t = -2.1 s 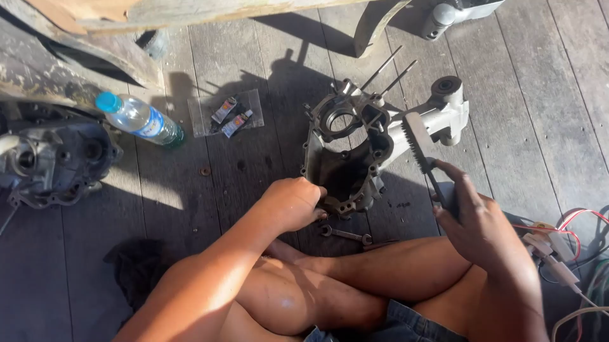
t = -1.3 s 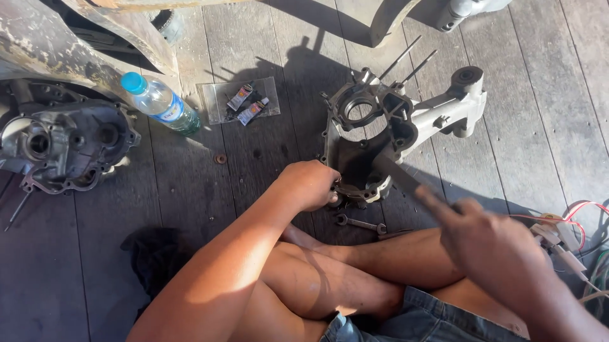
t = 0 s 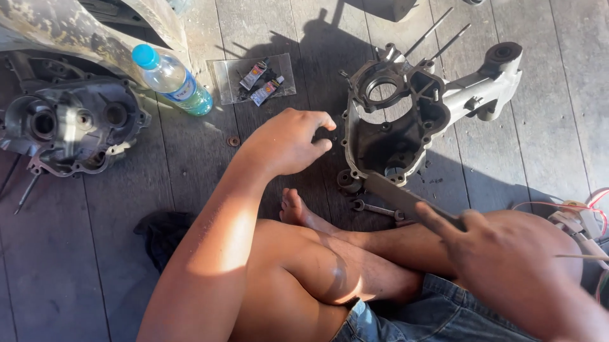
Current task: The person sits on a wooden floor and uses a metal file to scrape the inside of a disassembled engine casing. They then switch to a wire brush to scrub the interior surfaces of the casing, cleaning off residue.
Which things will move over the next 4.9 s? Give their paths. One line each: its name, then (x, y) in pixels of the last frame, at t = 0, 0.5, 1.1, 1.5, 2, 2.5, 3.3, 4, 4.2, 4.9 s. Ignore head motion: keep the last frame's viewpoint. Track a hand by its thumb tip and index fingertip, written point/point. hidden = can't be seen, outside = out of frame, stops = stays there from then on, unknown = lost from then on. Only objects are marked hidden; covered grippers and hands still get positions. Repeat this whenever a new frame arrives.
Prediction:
long dark-handled wire brush: (409, 200) (385, 207) (444, 173) (415, 196) (422, 161) (420, 164) (398, 183) (452, 209) (465, 156) (453, 202)
engine casing half with long arm and studs: (407, 114) (407, 114) (407, 114) (407, 114) (404, 104) (410, 109) (410, 115) (423, 111) (422, 116) (427, 119)
left hand: (321, 144)/(327, 130) (318, 149)/(321, 134) (326, 152)/(327, 137) (333, 165)/(333, 150) (347, 178)/(340, 165) (348, 176)/(348, 153) (350, 185)/(343, 152) (378, 185)/(374, 153) (374, 184)/(371, 162) (358, 181)/(357, 170)
right hand: (457, 253)/(429, 201) (415, 248)/(394, 204) (460, 214)/(463, 177) (447, 236)/(434, 197) (452, 205)/(437, 156) (474, 205)/(440, 158) (446, 228)/(412, 180) (485, 257)/(474, 221) (486, 204)/(489, 166) (486, 238)/(480, 200)

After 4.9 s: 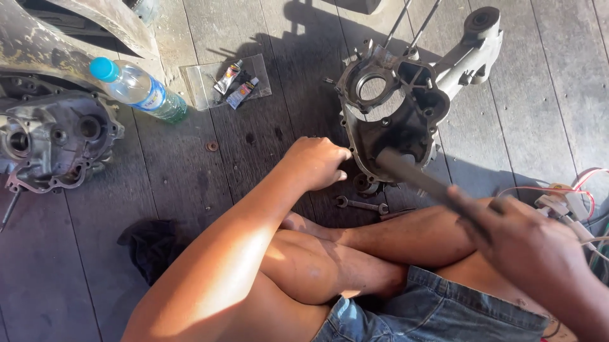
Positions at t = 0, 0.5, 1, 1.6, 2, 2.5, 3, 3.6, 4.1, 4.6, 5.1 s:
long dark-handled wire brush: (433, 189) (445, 167) (441, 171) (403, 162) (430, 173) (449, 204) (453, 210) (455, 216) (469, 206) (455, 170) (460, 151)
left hand: (339, 175)/(339, 164) (297, 166)/(300, 167) (303, 164)/(304, 166) (299, 165)/(301, 167) (297, 164)/(300, 167) (292, 166)/(295, 171) (288, 166)/(290, 169) (286, 159)/(288, 162) (299, 164)/(291, 167) stops
right hand: (467, 223)/(460, 185) (472, 207)/(469, 168) (468, 208)/(467, 174) (428, 195)/(418, 163) (461, 218)/(452, 185) (493, 256)/(477, 221) (497, 262)/(477, 226) (492, 269)/(481, 231) (514, 253)/(498, 221) (492, 204)/(479, 174) (493, 188)/(482, 156)

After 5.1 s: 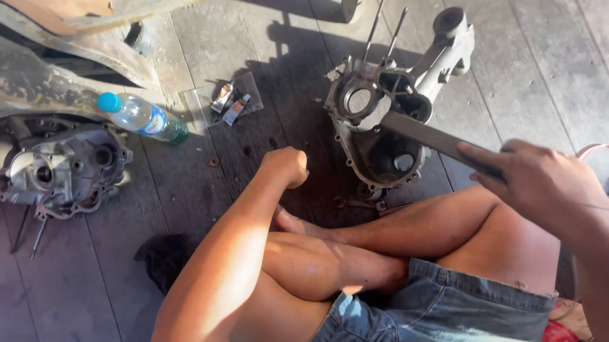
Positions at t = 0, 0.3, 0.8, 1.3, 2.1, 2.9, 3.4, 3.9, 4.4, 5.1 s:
long dark-handled wire brush: (445, 145) (459, 158) (468, 157) (454, 150) (453, 141) (473, 117) (453, 99) (469, 99) (456, 126) (431, 152)
right hand: (480, 177)/(467, 147) (499, 189)/(486, 161) (509, 190)/(498, 159) (490, 177)/(479, 149) (489, 174)/(472, 140) (534, 127)/(532, 110) (501, 78)/(500, 79) (522, 80)/(515, 73) (504, 105)/(492, 95) (479, 126)/(468, 124)

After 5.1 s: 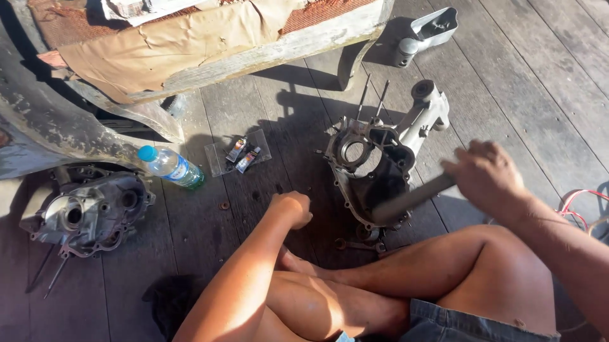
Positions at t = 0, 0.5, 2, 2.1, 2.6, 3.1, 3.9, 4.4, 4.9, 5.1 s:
long dark-handled wire brush: (423, 192) (397, 199) (458, 169) (429, 180) (427, 185) (423, 192) (442, 179) (463, 164) (448, 169) (453, 168)
left hand: (306, 215)/(299, 216) (305, 217)/(298, 220) (297, 219)/(288, 223) (297, 220)/(287, 223) (296, 223)/(287, 225) (297, 222)/(286, 223) (295, 221)/(286, 220) (295, 222)/(284, 223) (296, 225)/(285, 226) (295, 225)/(285, 228)
right hand: (461, 169)/(451, 167) (429, 185)/(426, 186) (534, 141)/(527, 137) (488, 149)/(477, 160) (473, 171)/(462, 179) (465, 175)/(457, 182) (491, 152)/(484, 161) (545, 141)/(527, 143) (526, 144)/(505, 151) (523, 145)/(514, 144)

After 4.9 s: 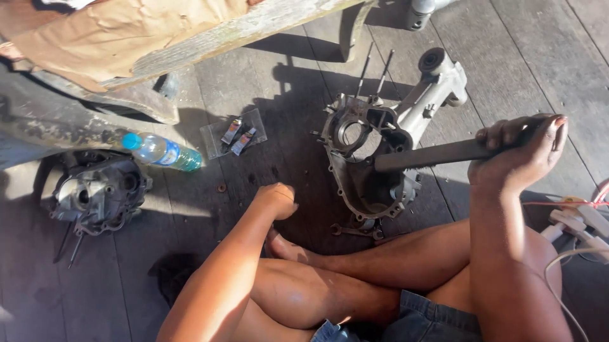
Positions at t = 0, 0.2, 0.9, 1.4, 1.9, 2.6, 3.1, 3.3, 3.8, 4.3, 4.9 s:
long dark-handled wire brush: (457, 151) (464, 149) (458, 153) (481, 153) (408, 169) (459, 166) (462, 170) (435, 180) (410, 180) (417, 180) (482, 173)
right hand: (563, 120)/(532, 129) (560, 120)/(547, 120) (560, 111)/(546, 116) (591, 125)/(578, 127) (469, 122)/(454, 138) (556, 127)/(541, 136) (555, 131)/(537, 147) (512, 150)/(491, 163) (444, 144)/(431, 162) (453, 156)/(446, 159) (591, 153)/(577, 155)

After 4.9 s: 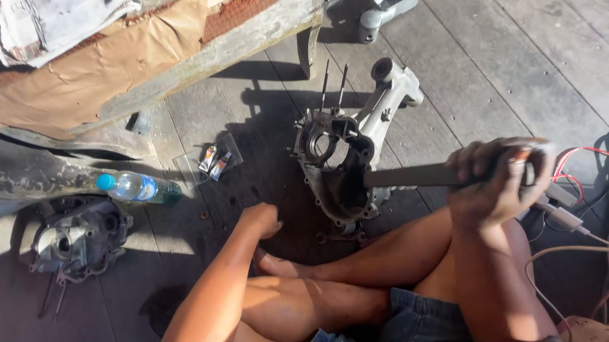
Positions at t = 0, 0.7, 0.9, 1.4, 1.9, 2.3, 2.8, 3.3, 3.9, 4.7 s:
long dark-handled wire brush: (438, 175) (428, 180) (401, 177) (450, 168) (450, 181) (444, 171) (411, 160) (407, 161) (398, 162) (413, 157)
right hand: (522, 147)/(513, 150) (505, 150)/(488, 163) (462, 146)/(455, 158) (546, 150)/(540, 144) (561, 197)/(546, 170) (549, 164)/(538, 154) (471, 130)/(458, 137) (462, 131)/(451, 137) (449, 131)/(445, 137) (469, 130)/(450, 139)

